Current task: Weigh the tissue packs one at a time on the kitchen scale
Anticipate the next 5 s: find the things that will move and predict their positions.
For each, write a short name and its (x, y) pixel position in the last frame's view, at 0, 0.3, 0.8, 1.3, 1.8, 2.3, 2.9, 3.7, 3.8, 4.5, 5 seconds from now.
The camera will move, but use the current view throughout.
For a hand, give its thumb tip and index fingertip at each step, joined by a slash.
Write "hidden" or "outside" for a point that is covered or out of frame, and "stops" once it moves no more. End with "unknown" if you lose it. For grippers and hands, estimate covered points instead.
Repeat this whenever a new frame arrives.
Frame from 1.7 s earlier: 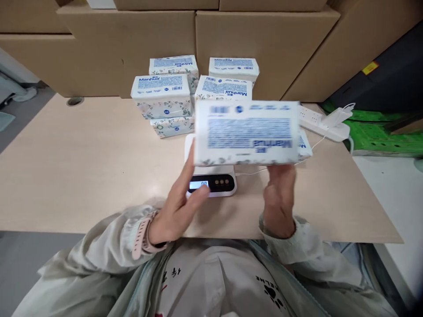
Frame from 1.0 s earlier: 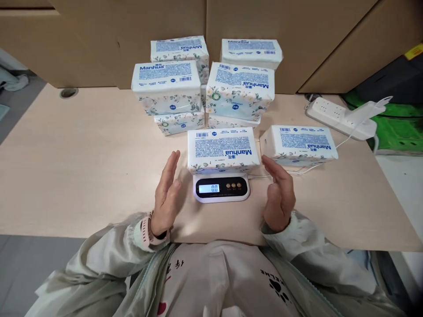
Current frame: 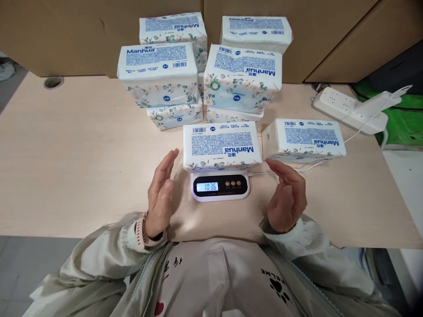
white floral Manhua tissue pack: (221, 146) (221, 146) (221, 146) (221, 146) (139, 153) (152, 144) (147, 143) (139, 143) stops
white floral Manhua tissue pack: (305, 141) (305, 141) (305, 141) (305, 141) (305, 141) (305, 141) (305, 141) (317, 139) (303, 135) (224, 141) (224, 141)
right hand: (281, 187)/(278, 165) (280, 185)/(276, 163) (277, 186)/(272, 163) (279, 177)/(273, 153) (167, 221)/(182, 156) (149, 221)/(146, 192) (251, 196)/(240, 188) (365, 159)/(358, 134) (336, 169)/(346, 138) (298, 160)/(282, 138) (291, 160)/(273, 143)

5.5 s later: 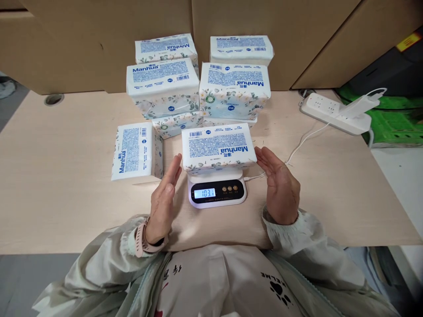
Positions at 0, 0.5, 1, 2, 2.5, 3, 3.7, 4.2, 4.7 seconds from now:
white floral Manhua tissue pack: (218, 148) (218, 148) (218, 148) (101, 149) (100, 140) stops
white floral Manhua tissue pack: (235, 90) (235, 90) (235, 90) (235, 90) (235, 90) (231, 91) (214, 151) stops
left hand: (171, 182)/(175, 157) (174, 181)/(176, 157) (174, 181)/(176, 157) (136, 196)/(111, 197) (153, 203)/(151, 190) (204, 102)/(204, 93) (172, 186)/(170, 161) (167, 186)/(171, 156) (169, 188)/(171, 158)
right hand: (281, 163)/(263, 148) (281, 164)/(265, 149) (283, 164)/(263, 149) (108, 135)/(109, 95) (178, 139)/(166, 124) (267, 92)/(256, 80) (263, 178)/(271, 147) (279, 169)/(266, 151) unknown

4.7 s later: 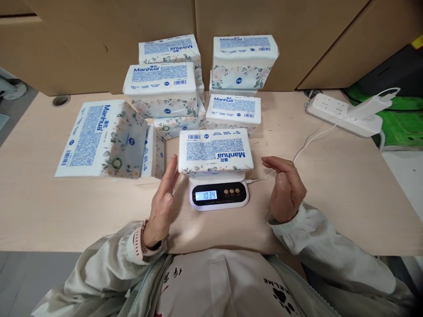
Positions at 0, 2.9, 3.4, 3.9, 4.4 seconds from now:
white floral Manhua tissue pack: (233, 113) hidden (227, 125) (332, 105) (332, 105)

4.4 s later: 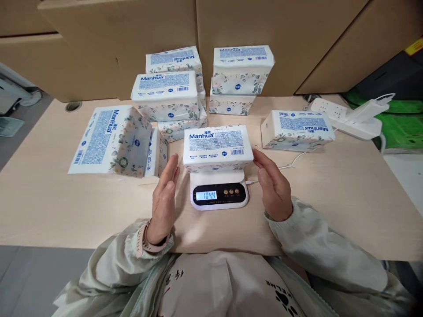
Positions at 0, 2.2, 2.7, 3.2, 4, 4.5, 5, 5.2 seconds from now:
white floral Manhua tissue pack: (166, 96) (166, 96) (169, 98) (219, 141) (216, 149) stops
left hand: (172, 178)/(175, 155) (226, 71)/(200, 31) (172, 73)/(137, 60) (215, 142)/(199, 102) (181, 181)/(168, 148) (179, 180)/(169, 148) stops
right hand: (256, 172)/(255, 149) outside unknown

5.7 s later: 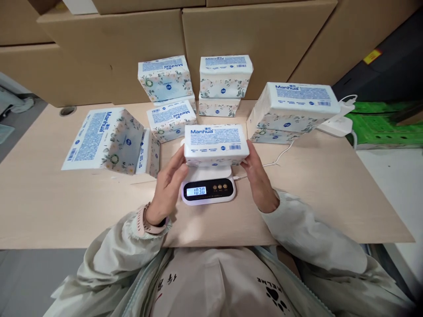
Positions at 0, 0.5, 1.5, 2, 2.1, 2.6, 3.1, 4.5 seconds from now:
white floral Manhua tissue pack: (216, 144) (303, 142) (276, 139) stops
white floral Manhua tissue pack: (172, 121) (172, 121) (175, 117) (181, 120) (182, 115) (204, 149) stops
left hand: (189, 165)/(191, 141) (289, 181)/(292, 135) (180, 118)/(158, 96) (176, 105)/(169, 101) (173, 105)/(165, 97) (176, 157)/(168, 132) (157, 157)/(161, 140) (166, 160)/(172, 147)
right hand: (247, 167)/(249, 138) (321, 160)/(333, 138) (204, 128)/(194, 123) unknown

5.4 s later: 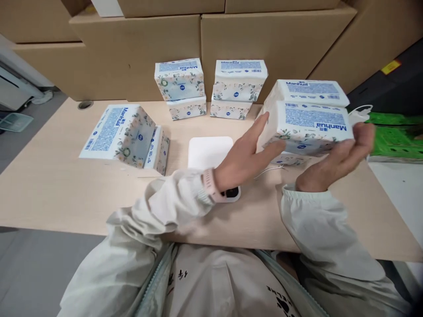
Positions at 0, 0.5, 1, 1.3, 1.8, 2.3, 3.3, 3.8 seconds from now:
white floral Manhua tissue pack: (118, 135) (118, 135) (179, 137) (214, 151) (213, 140) stops
left hand: (285, 139)/(283, 113) (44, 134)/(77, 129) unknown
right hand: (351, 147)/(365, 124) (176, 174)/(166, 150) (200, 172)/(198, 126) (238, 171)/(231, 143) (228, 152)/(227, 129) (237, 130)/(229, 119) (251, 170)/(247, 151) (252, 170)/(247, 151)

